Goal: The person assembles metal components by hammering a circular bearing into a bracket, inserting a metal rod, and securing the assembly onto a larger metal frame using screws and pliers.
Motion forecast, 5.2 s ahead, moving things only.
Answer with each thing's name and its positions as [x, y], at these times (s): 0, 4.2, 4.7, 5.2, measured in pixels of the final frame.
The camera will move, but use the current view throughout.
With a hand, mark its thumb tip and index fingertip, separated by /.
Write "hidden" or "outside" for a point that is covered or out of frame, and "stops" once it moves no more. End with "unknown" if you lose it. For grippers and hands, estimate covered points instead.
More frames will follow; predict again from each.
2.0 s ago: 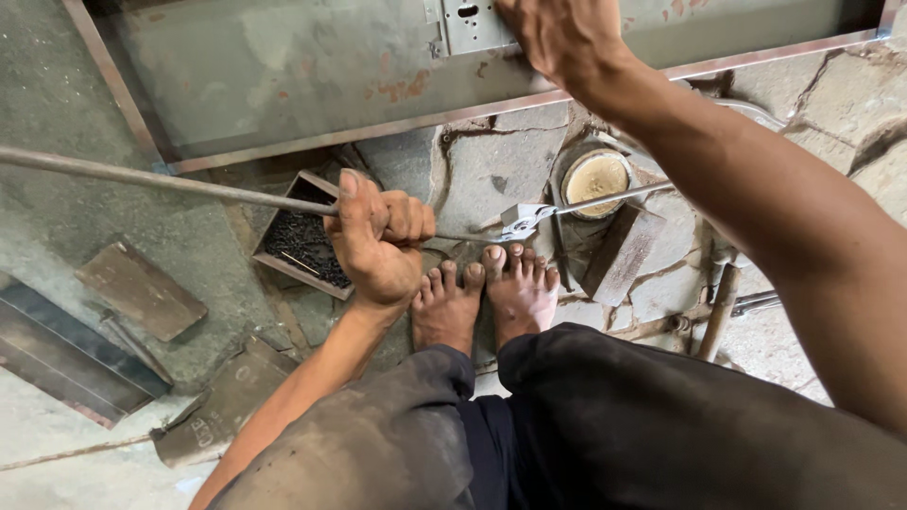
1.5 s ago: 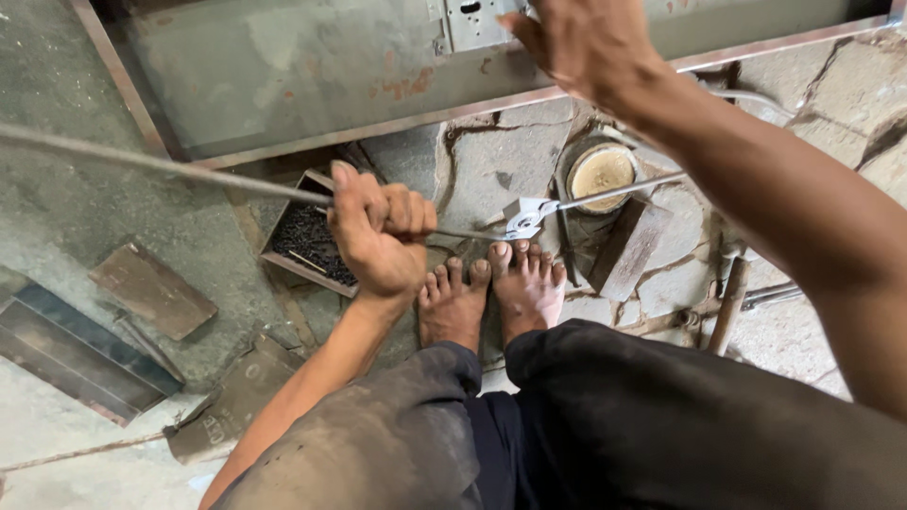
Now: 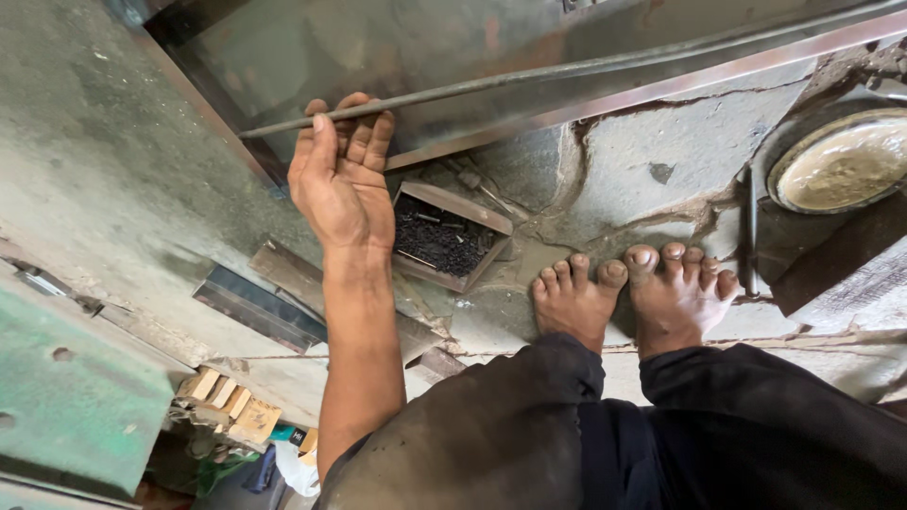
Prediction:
long metal rods linked by a cam plate: [666, 54] outside outside outside
left hand: [313, 119]/[322, 102] outside unknown

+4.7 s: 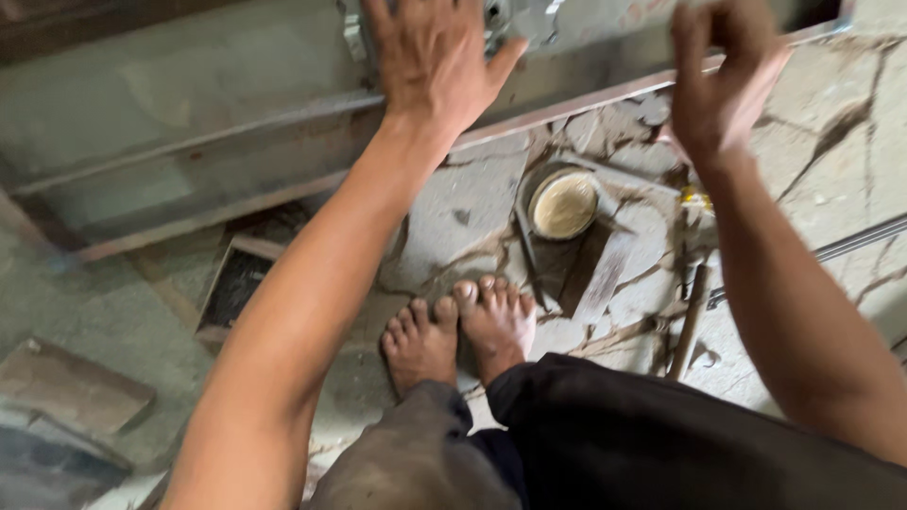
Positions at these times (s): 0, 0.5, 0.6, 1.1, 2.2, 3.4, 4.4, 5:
right hand: outside/[681, 26] [503, 252]/[498, 240] [529, 256]/[509, 238] [559, 211]/[535, 192] [554, 269]/[537, 253] [622, 41]/outside [530, 22]/[528, 31] outside

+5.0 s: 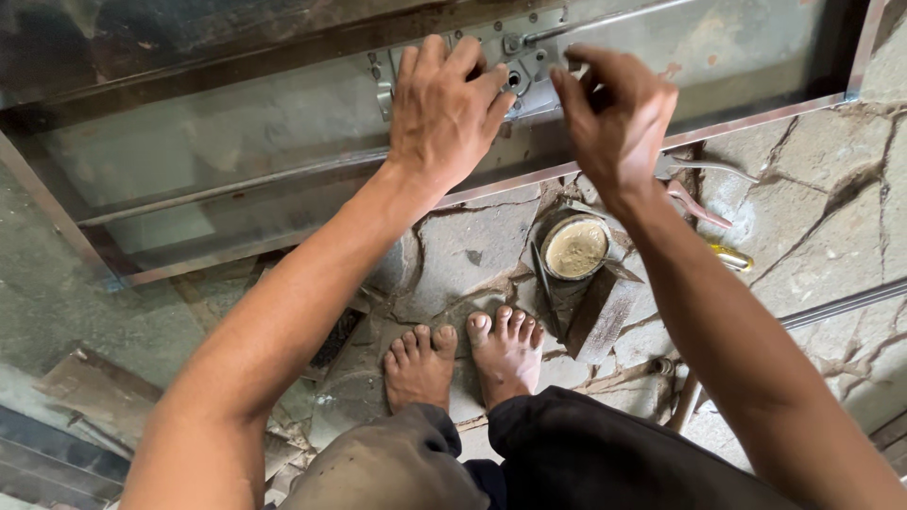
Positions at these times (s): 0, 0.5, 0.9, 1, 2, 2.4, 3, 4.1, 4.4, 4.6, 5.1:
small metal lock cover plate: [503, 71] [503, 72] [506, 66] [506, 60] hidden hidden [516, 58] [520, 38] stops
left hand: [509, 99]/[500, 72] [503, 98]/[500, 69] [492, 94]/[509, 53] [495, 96]/[504, 51] [523, 74]/[496, 83] [515, 81]/[490, 99] [499, 78]/[494, 72] [505, 61]/[490, 49] stops
right hand: [557, 65]/[566, 46] [531, 97]/[529, 72] stops

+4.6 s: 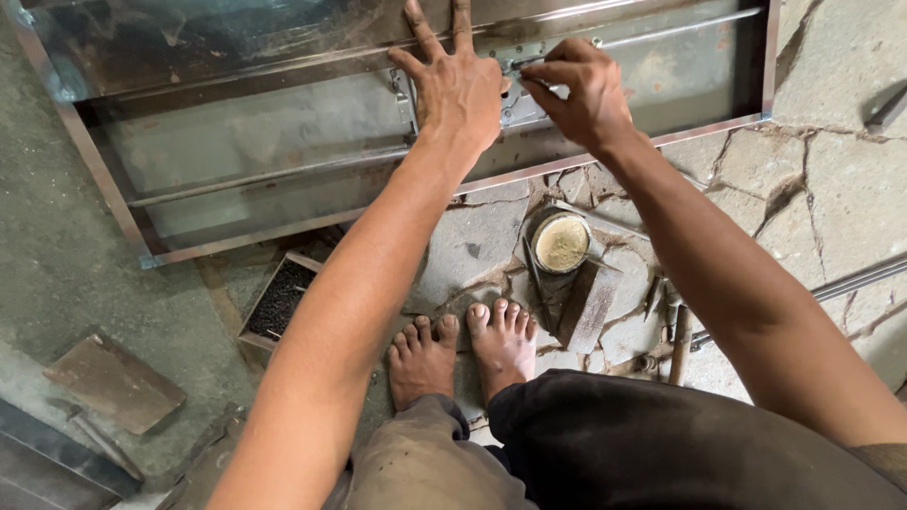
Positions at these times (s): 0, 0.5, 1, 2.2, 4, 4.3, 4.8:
long metal rods linked by a cam plate: [512, 93] [512, 93] [512, 93] [512, 93] [512, 93] [512, 93] [493, 91]
small metal lock cover plate: [507, 79] [507, 80] [506, 80] [505, 79] [493, 80] [492, 69] [485, 65]
left hand: [497, 92]/[486, 86] [495, 92]/[484, 88] [498, 92]/[481, 87] [500, 86]/[480, 81] [474, 97]/[497, 86] [464, 107]/[470, 94] [457, 100]/[467, 80]
right hand: [515, 78]/[514, 60] [502, 75]/[507, 60] [520, 90]/[528, 64] [511, 72]/[514, 60] [509, 83]/[511, 68] [486, 116]/[484, 105] [472, 102]/[495, 97]

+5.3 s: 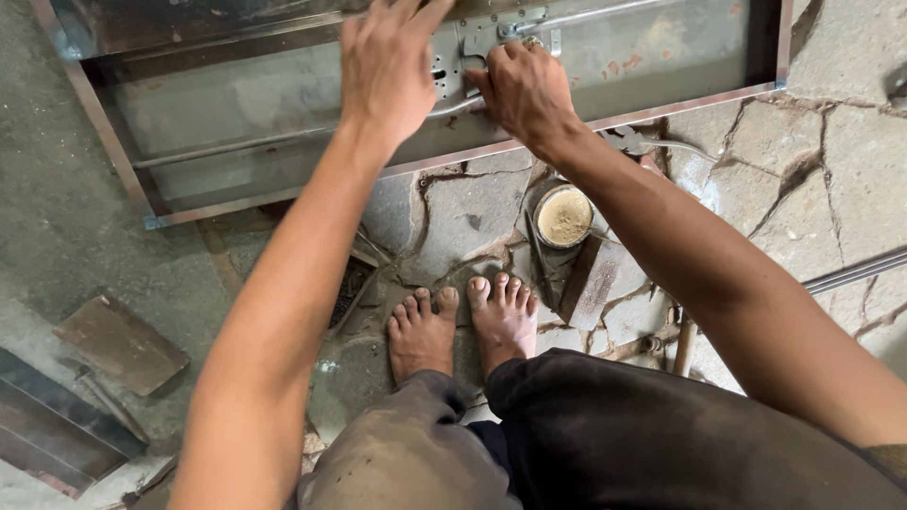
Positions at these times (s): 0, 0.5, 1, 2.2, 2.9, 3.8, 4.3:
long metal rods linked by a cam plate: [499, 64] [500, 72] [487, 85] [512, 56] stops
pliers with a reddish handle: [643, 147] [643, 147] [643, 147] [649, 158] [594, 79] [577, 34] [563, 38]
left hand: [409, 44]/outside [409, 86]/[418, 48] [466, 81]/[452, 76] [482, 78]/[476, 70] [630, 74]/[628, 78] [620, 39]/[615, 37] outside
right hand: [464, 71]/[500, 71] [465, 81]/[491, 67] [457, 60]/[487, 61] [672, 203]/[660, 140] [687, 117]/[657, 58] [687, 78]/[652, 12] [656, 5]/outside

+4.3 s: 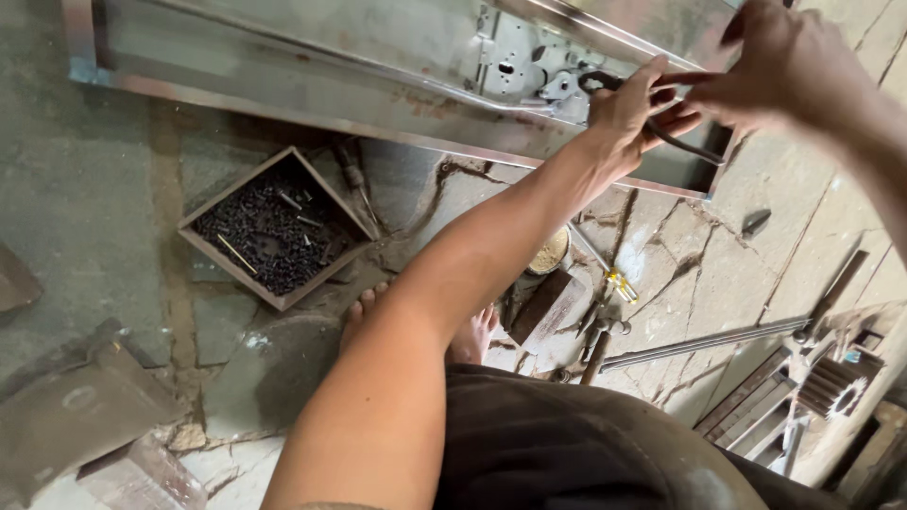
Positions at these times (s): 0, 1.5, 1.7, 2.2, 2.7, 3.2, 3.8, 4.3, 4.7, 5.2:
pliers with a reddish handle: [633, 96] [647, 87] [645, 87] [614, 95] [606, 105] [617, 87] [617, 83] [621, 86] [610, 100] [621, 89]
left hand: [665, 53]/[683, 77] [670, 83]/[678, 103] [670, 91]/[679, 100] [636, 106]/[625, 112] [631, 74]/[646, 99] [635, 61]/[643, 88] [635, 47]/[642, 66] [641, 45]/[653, 65] [648, 69]/[654, 95] [629, 59]/[640, 81]
right hand: [697, 106]/[709, 91] [719, 135]/[746, 111] [711, 142]/[737, 128] [696, 146]/[687, 41] [644, 150]/[675, 136] [675, 129]/[695, 106] [681, 153]/[697, 105] [671, 101]/[691, 49] [681, 133]/[701, 124] [675, 119]/[689, 72]

